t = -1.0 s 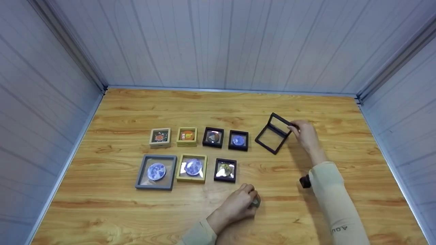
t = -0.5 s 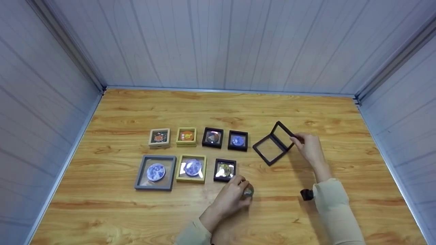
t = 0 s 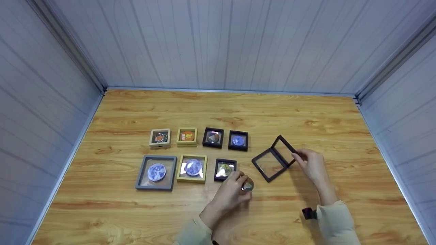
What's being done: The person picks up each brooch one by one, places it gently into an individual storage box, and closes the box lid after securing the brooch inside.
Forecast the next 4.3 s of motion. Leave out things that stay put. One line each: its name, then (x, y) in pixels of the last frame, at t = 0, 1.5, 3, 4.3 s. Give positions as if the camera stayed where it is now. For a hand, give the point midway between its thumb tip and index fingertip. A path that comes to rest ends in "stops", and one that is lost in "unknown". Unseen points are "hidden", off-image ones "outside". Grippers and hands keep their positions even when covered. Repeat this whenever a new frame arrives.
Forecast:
black hinged display box: (273, 160) (276, 172) (268, 174) (268, 176)
round multicolored brooch: (247, 185) (265, 176) stops
left hand: (247, 185) (264, 175) (254, 178) (248, 175)
right hand: (291, 152) (287, 168) (283, 175) (264, 191)

